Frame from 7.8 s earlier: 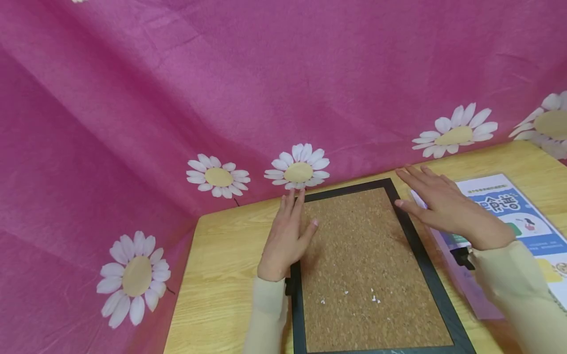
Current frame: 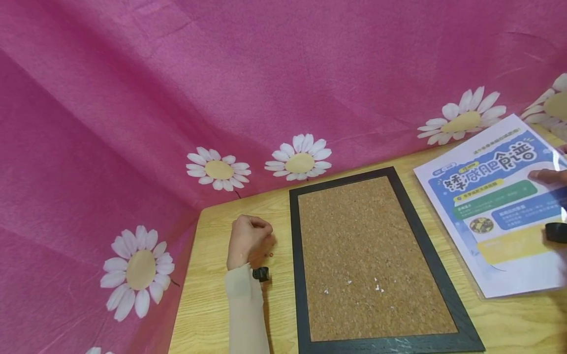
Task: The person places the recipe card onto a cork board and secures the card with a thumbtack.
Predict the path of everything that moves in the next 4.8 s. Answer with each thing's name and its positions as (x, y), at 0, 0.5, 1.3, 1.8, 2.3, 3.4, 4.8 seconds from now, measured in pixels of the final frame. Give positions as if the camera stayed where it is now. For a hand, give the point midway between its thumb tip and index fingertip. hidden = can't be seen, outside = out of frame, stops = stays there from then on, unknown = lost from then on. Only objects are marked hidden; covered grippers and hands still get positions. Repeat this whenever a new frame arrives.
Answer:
laminated recipe card: hidden hidden (468, 180) (438, 190) (431, 186) (386, 220) (382, 246)
left hand: (275, 227) (277, 226) (286, 221) (287, 217) (286, 216) (286, 216) (290, 213)

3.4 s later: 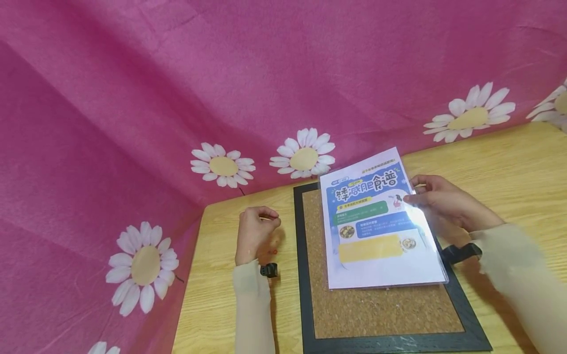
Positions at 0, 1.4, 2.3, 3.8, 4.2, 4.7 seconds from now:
laminated recipe card: (377, 219) (373, 244) stops
left hand: (283, 217) (286, 214) (298, 208) (313, 188) stops
right hand: (401, 194) (404, 223) (404, 226) (404, 221) stops

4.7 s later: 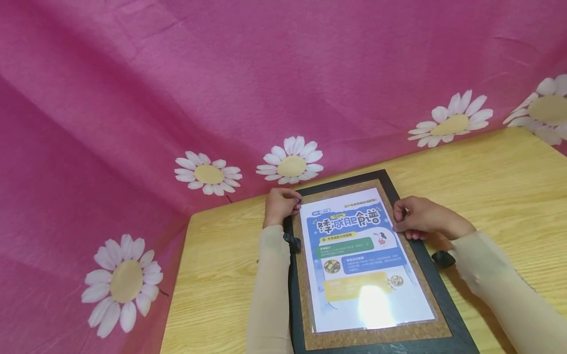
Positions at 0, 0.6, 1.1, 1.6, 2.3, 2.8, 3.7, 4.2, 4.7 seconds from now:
left hand: (303, 197) (304, 198) (302, 198) (303, 198) (303, 199) (301, 194) (285, 202) (271, 218) (260, 243)
right hand: (392, 224) (396, 223) (402, 220) stops

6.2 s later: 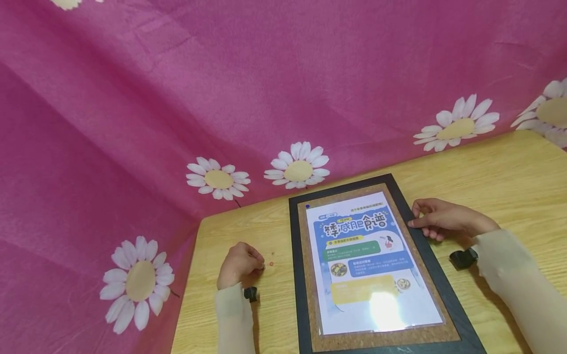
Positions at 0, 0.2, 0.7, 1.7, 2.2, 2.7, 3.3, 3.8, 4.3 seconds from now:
small pale thumbtack: (263, 266) (262, 265) hidden hidden (265, 255) (267, 242) (282, 239) (287, 239) (295, 241)
left hand: (267, 261) (267, 259) (267, 261) (270, 260) (269, 252) (272, 240) (284, 235) (290, 234) (299, 236)

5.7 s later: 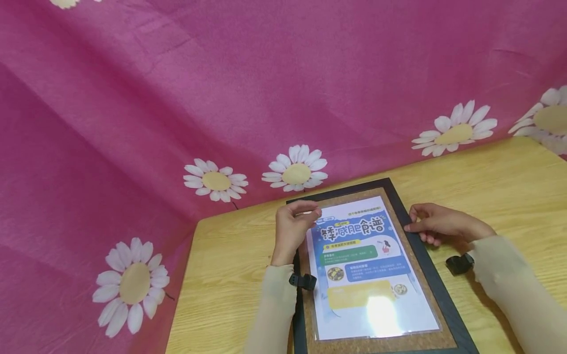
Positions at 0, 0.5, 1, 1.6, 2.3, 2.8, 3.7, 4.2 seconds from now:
small pale thumbtack: (320, 211) (335, 207) (344, 203) (350, 195) (364, 193) (365, 191) (371, 189) (373, 191)
left hand: (321, 206) (336, 205) (343, 199) (351, 192) (364, 191) (365, 188) (372, 184) (373, 187)

